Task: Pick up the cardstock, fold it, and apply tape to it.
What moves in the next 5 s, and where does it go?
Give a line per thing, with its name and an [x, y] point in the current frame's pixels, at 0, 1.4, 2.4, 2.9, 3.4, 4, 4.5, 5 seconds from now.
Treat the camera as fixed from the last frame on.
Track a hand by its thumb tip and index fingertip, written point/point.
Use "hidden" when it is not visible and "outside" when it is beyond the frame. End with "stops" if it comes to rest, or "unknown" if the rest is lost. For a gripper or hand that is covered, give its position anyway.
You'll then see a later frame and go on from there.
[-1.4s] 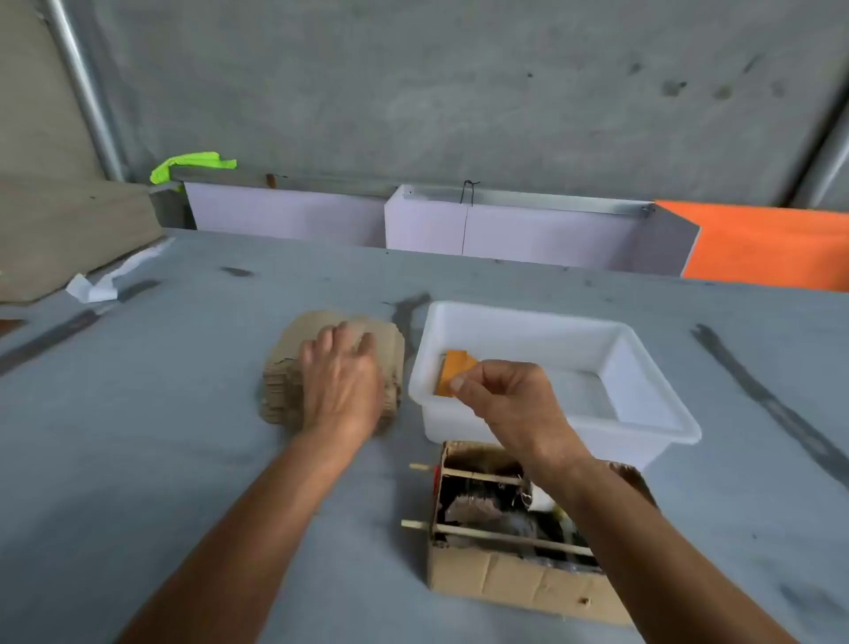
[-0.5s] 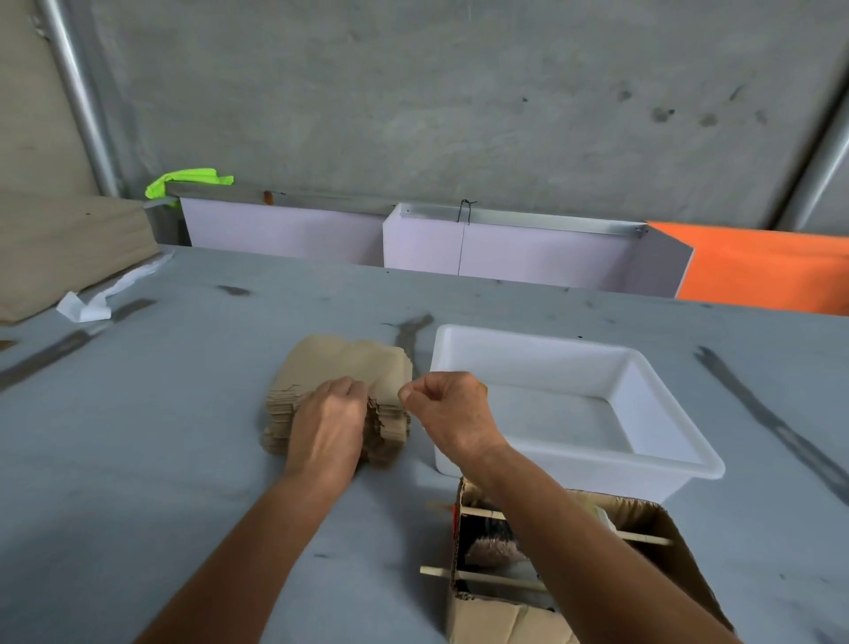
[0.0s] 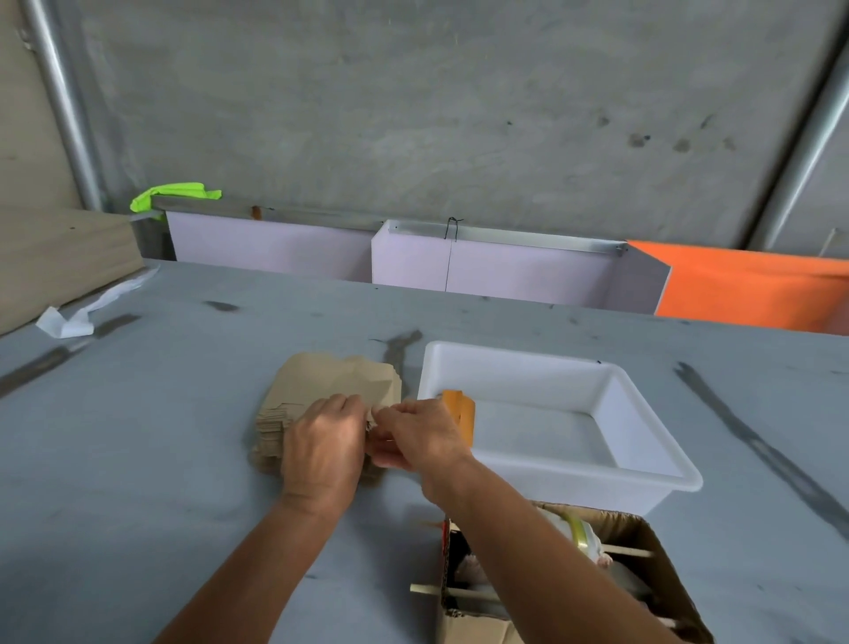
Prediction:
brown and gold cardstock box blank: [373, 386] [396, 383] [490, 430] [583, 596] [591, 579] outside outside outside
left hand: [347, 449]/[352, 442] [371, 385]/[343, 377] [466, 428]/[465, 410] [554, 551]/[565, 538] [550, 582]/[549, 584] outside outside outside
right hand: [373, 415]/[372, 427] [409, 409]/[410, 406] [521, 431]/[520, 449] [684, 583]/[699, 615] outside outside outside outside

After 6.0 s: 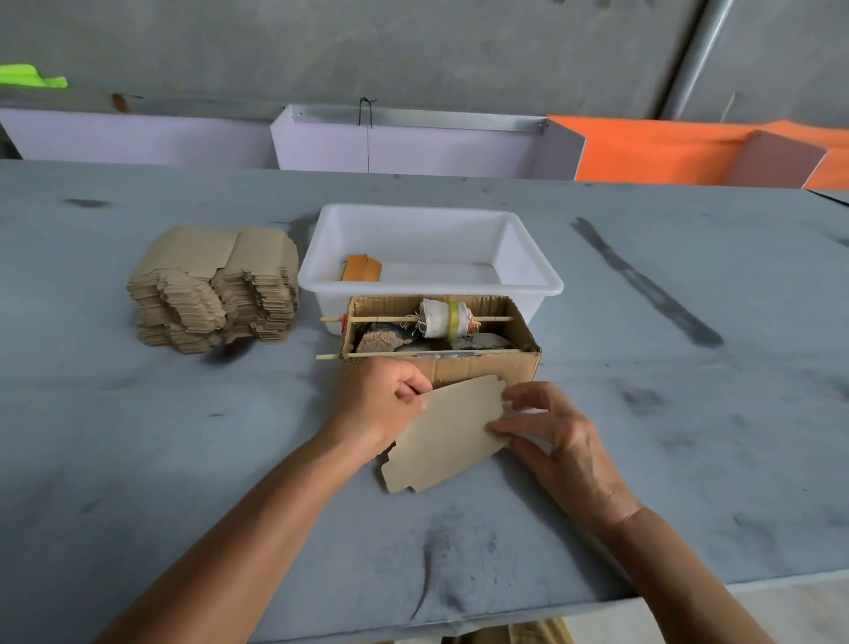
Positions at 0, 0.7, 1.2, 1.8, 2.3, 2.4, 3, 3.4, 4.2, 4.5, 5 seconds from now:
brown and gold cardstock box blank: [448, 432] [444, 448] [442, 443] [437, 443] [438, 444] [438, 444] [432, 443] [440, 437] [442, 469] [438, 481] [435, 491]
left hand: [425, 400]/[432, 395] [425, 499]/[413, 504] [417, 464]/[415, 469] [422, 461]/[398, 466] [412, 457]/[417, 456] [414, 456]/[417, 455] [399, 455]/[380, 448] [393, 436]/[362, 399] [409, 454]/[396, 436] [402, 461]/[402, 451] [417, 454]/[421, 453]
right hand: [508, 435]/[493, 430] [490, 479]/[483, 468] [474, 453]/[477, 462] [477, 447]/[474, 452] [438, 461]/[466, 456] [436, 459]/[463, 456] [486, 472]/[482, 465] [492, 462]/[483, 433] [487, 484]/[479, 419] [473, 436]/[460, 415] [473, 449]/[463, 450]

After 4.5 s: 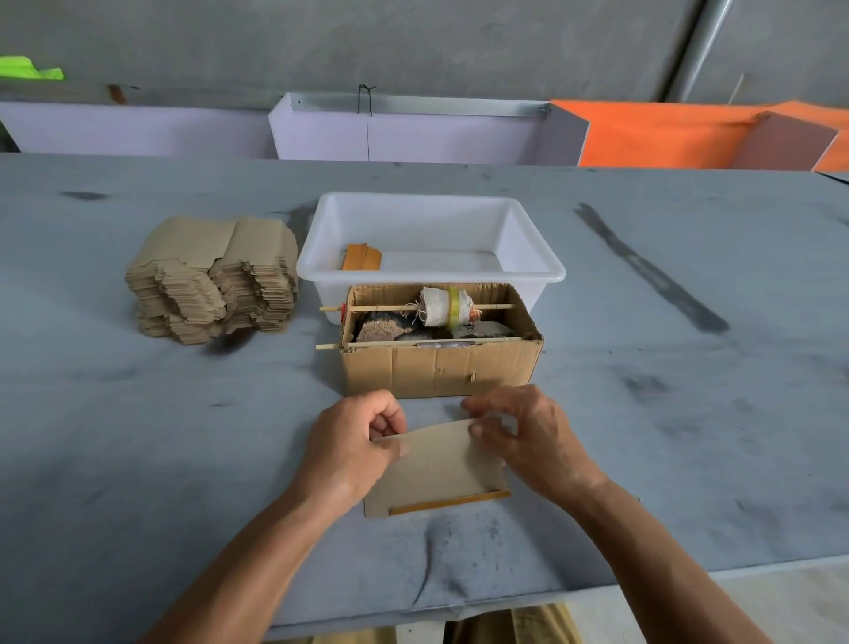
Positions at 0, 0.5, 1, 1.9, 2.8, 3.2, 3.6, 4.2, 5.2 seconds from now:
brown and gold cardstock box blank: [439, 469] [437, 479] [442, 480] [439, 481] [446, 494] [439, 468] [445, 451] [459, 452] [418, 451]
left hand: [404, 449]/[403, 439] [419, 442]/[422, 441] [396, 458]/[404, 467] [397, 462]/[402, 479] [432, 453]/[425, 454] [423, 448]/[411, 435] [439, 446]/[421, 436] [438, 434]/[439, 455] [379, 446]/[373, 416]
right hand: [475, 423]/[461, 403] [475, 437]/[464, 438] [488, 453]/[475, 457] [485, 473]/[469, 457] [502, 444]/[478, 429] [499, 426]/[505, 389] [466, 442]/[470, 432] [477, 427]/[475, 415] [447, 505]/[452, 490]

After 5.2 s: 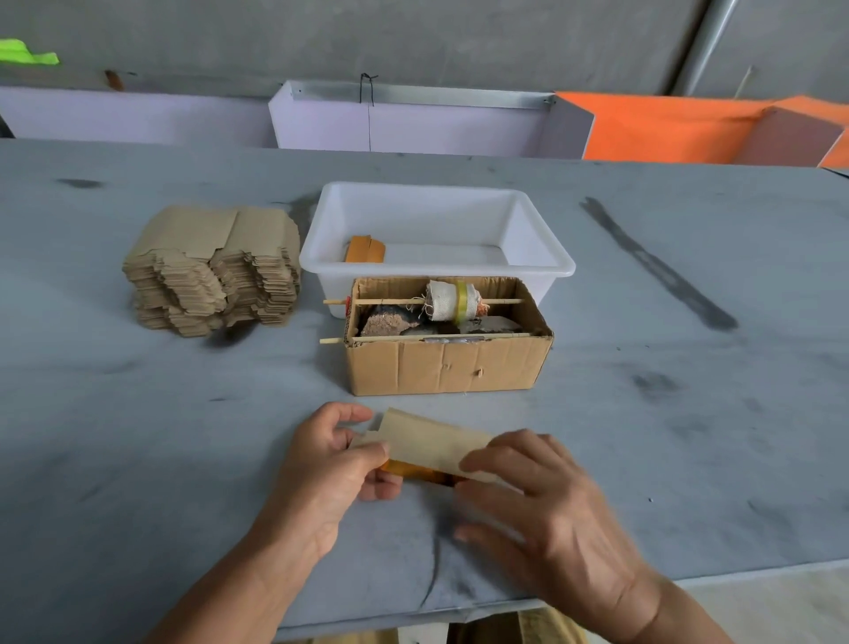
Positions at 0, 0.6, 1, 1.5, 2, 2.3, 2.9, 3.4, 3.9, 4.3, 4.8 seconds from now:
brown and gold cardstock box blank: [424, 449] [426, 457] [442, 459] [452, 438] [453, 438] [455, 437] [458, 438] [462, 412] [465, 432] [468, 425] [454, 446]
left hand: [385, 443]/[378, 413] [391, 406]/[389, 412] [412, 447]/[418, 428] [416, 443]/[437, 438] [407, 436]/[436, 436] [404, 435]/[433, 435] [404, 435]/[434, 432] [402, 395]/[410, 389] [415, 428]/[421, 428] [418, 403]/[428, 405] [417, 434]/[419, 412]
right hand: [456, 505]/[460, 489] [475, 473]/[465, 488] [498, 475]/[477, 478] [500, 439]/[491, 434] [499, 447]/[496, 432] [502, 443]/[499, 429] [491, 447]/[493, 432] [495, 437]/[504, 426] [494, 450]/[503, 441] [491, 447]/[503, 428] [478, 451]/[481, 459]

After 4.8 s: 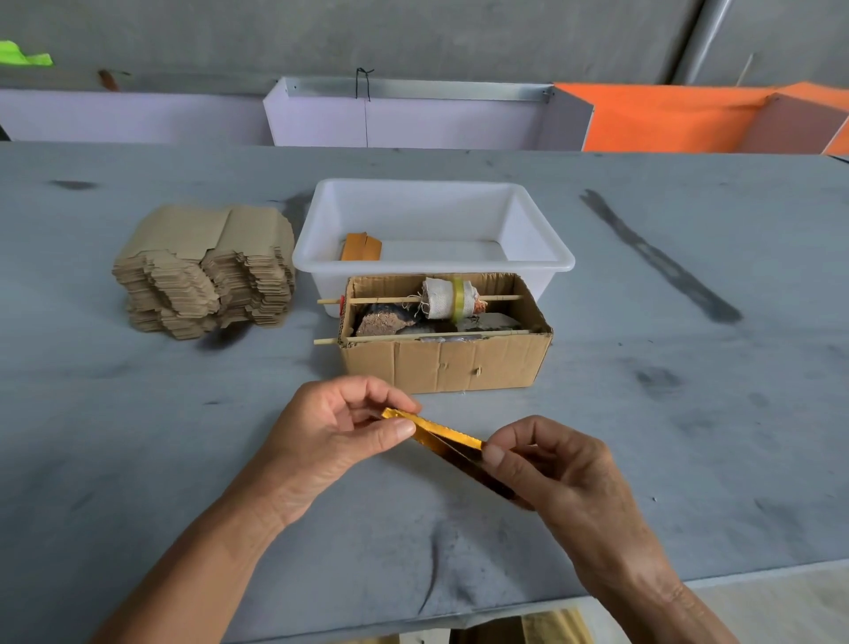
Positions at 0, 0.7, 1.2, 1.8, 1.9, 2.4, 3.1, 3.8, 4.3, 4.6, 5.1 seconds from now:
brown and gold cardstock box blank: [451, 449] [439, 474] [435, 463] [433, 461] [435, 461] [447, 439] [441, 416] [464, 416] [459, 415] [462, 409] [468, 422]
left hand: [412, 437]/[415, 414] [411, 408]/[420, 383] [423, 402]/[443, 401] [430, 408]/[440, 403] [428, 407]/[427, 385] [414, 408]/[420, 382] [380, 403]/[378, 406] [401, 410]/[394, 415] [393, 414]/[393, 422] [400, 410]/[396, 420] [448, 432]/[447, 388]
right hand: [475, 453]/[479, 462] [443, 502]/[448, 487] [419, 489]/[438, 478] [416, 487]/[434, 465] [418, 487]/[436, 467] [448, 477]/[453, 449] [494, 467]/[526, 439] [511, 454]/[517, 437] [506, 445]/[501, 444] [511, 433]/[504, 434] [521, 437]/[513, 451]

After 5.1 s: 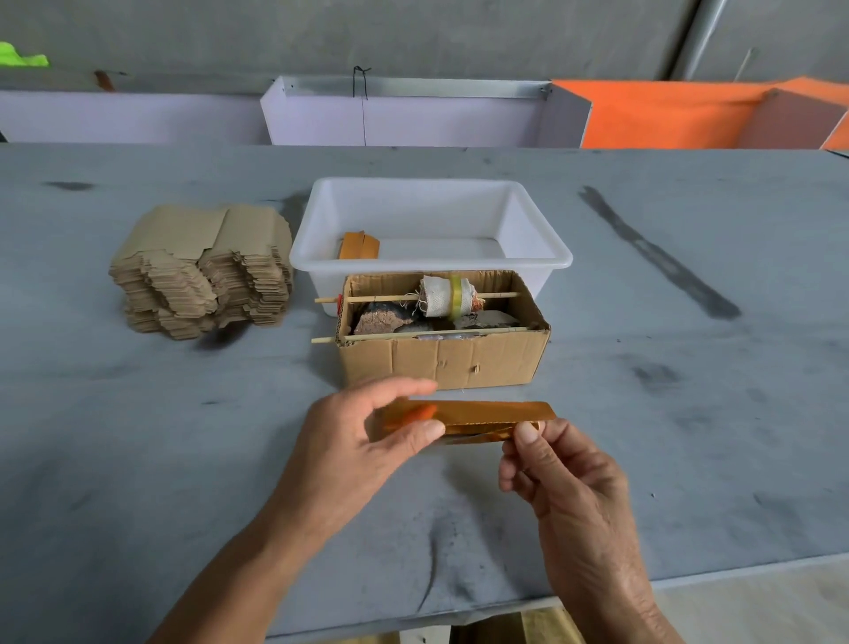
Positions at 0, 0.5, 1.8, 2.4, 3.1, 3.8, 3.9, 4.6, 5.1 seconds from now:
brown and gold cardstock box blank: [466, 420] [457, 450] [472, 463] [477, 469] [475, 451] [487, 450] [490, 446] [482, 432] [473, 436]
left hand: [446, 430]/[445, 385] [445, 472]/[442, 449] [481, 482]/[475, 464] [494, 489]/[483, 471] [489, 497]/[480, 442] [489, 498]/[483, 442] [487, 493]/[480, 442] [486, 469]/[469, 436] [481, 464]/[468, 446]
right hand: [518, 433]/[511, 448] [512, 440]/[503, 429] [502, 437]/[487, 431] [497, 429]/[491, 436] [481, 448]/[477, 450] [508, 398]/[512, 421] [513, 396]/[516, 419] [504, 382]/[508, 405] [493, 384]/[499, 406]

